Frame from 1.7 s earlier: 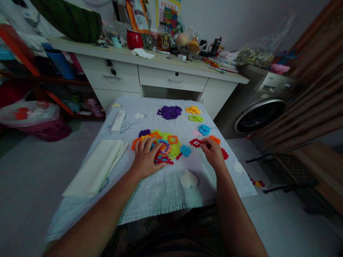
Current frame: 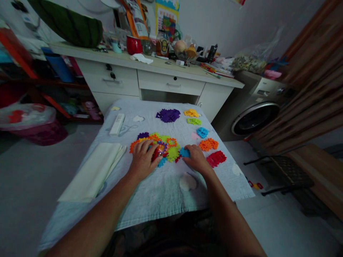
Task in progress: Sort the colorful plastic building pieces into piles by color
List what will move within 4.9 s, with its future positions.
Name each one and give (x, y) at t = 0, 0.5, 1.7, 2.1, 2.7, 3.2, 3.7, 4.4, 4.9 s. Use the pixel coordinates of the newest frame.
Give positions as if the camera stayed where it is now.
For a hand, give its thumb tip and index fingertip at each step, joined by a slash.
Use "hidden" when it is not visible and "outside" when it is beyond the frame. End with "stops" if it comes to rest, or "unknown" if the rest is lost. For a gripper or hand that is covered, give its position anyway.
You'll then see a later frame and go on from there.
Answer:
solid blue square piece: (184, 152) (196, 131) hidden hidden hidden hidden hidden hidden hidden
orange square frame piece: (171, 142) (171, 142) (172, 141) (179, 136) (212, 140) (210, 143) hidden hidden hidden
narrow red toothed piece: (178, 158) (178, 158) (178, 158) (178, 158) (178, 158) (178, 158) (179, 156) (183, 151) (181, 138)
right hand: (185, 157)/(184, 150) (194, 135)/(197, 130) (172, 144)/(171, 142) (184, 135)/(181, 136) (217, 139)/(215, 139) (217, 142)/(215, 143) (182, 153)/(178, 149) (182, 158)/(182, 156) (184, 141)/(185, 142)

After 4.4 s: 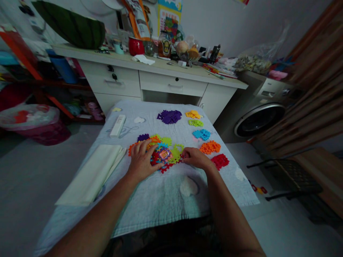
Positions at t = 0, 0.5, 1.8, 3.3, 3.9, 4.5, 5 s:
narrow red toothed piece: (184, 155) (182, 141) (183, 141) (214, 164) hidden hidden hidden
left hand: (163, 163)/(158, 146) (161, 160)/(158, 146) (154, 151)/(151, 142) (151, 150)/(150, 143) stops
right hand: (183, 161)/(183, 159) (185, 143)/(186, 144) (186, 143)/(186, 142) (215, 165)/(212, 164) (184, 153)/(181, 148) (177, 151)/(177, 142) (182, 144)/(181, 142)

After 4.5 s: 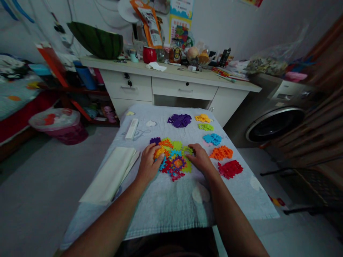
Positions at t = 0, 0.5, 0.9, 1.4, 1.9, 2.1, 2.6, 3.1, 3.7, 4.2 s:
lime green square frame piece: (188, 151) (189, 151) (203, 127) (204, 126) hidden hidden hidden hidden hidden hidden
lime green square frame piece: hidden hidden (187, 152) (187, 152) (187, 152) (186, 152) (186, 151) (188, 143) (190, 139) (207, 126)
right hand: (188, 155)/(187, 147) (194, 149)/(192, 147) (208, 128)/(208, 127) (209, 127)/(208, 125) (187, 150)/(184, 145) (187, 156)/(184, 149) (188, 150)/(186, 148) (189, 145)/(188, 143) (190, 144)/(190, 139) (211, 127)/(212, 127)

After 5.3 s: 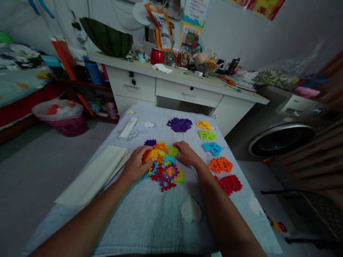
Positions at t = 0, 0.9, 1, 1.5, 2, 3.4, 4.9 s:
solid lime green square piece: (173, 151) (201, 132) (205, 133) (205, 135) hidden hidden hidden
blue openwork square piece: (169, 161) (169, 161) (169, 161) (169, 161) (170, 159) (184, 148) (215, 149)
right hand: (178, 156)/(173, 147) (200, 136)/(202, 134) (207, 134)/(208, 133) (211, 134)/(211, 134) (172, 153)/(169, 152) (187, 145)/(189, 143) (193, 151)/(192, 149)

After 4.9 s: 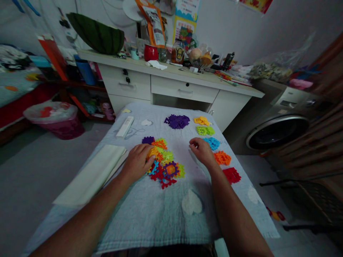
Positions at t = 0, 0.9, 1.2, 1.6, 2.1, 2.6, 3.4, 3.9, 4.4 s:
lime green openwork piece: (167, 156) (166, 156) (166, 156) (169, 155) (169, 153) (170, 154) (186, 133) (206, 129) (205, 129)
right hand: (191, 146)/(190, 144) (171, 157)/(168, 156) (170, 156)/(169, 156) (175, 151)/(174, 152) (176, 153)/(174, 149) (176, 155)/(175, 154) (194, 138)/(193, 137) (214, 130)/(214, 130) unknown

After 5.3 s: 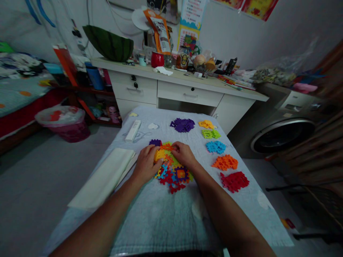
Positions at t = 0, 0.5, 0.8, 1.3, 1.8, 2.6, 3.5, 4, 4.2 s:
orange toothed building piece: (168, 147) (182, 140) (210, 152) (224, 162) (226, 162) hidden hidden hidden hidden
purple square frame piece: (181, 173) (181, 173) (181, 173) (181, 173) (181, 174) (185, 150) (179, 127) hidden hidden
left hand: (161, 158)/(161, 149) (161, 158)/(161, 150) (161, 158)/(161, 149) (162, 158)/(161, 149) (161, 158)/(161, 149) (162, 158)/(161, 150) (161, 158)/(161, 149) (160, 157)/(156, 142) (160, 158)/(157, 143)
right hand: (173, 152)/(171, 148) (189, 142)/(186, 143) (216, 150)/(215, 152) (224, 157)/(222, 156) (183, 178)/(182, 166) (187, 149)/(191, 150) (180, 128)/(182, 127) (163, 145)/(160, 137) (159, 147)/(156, 140)

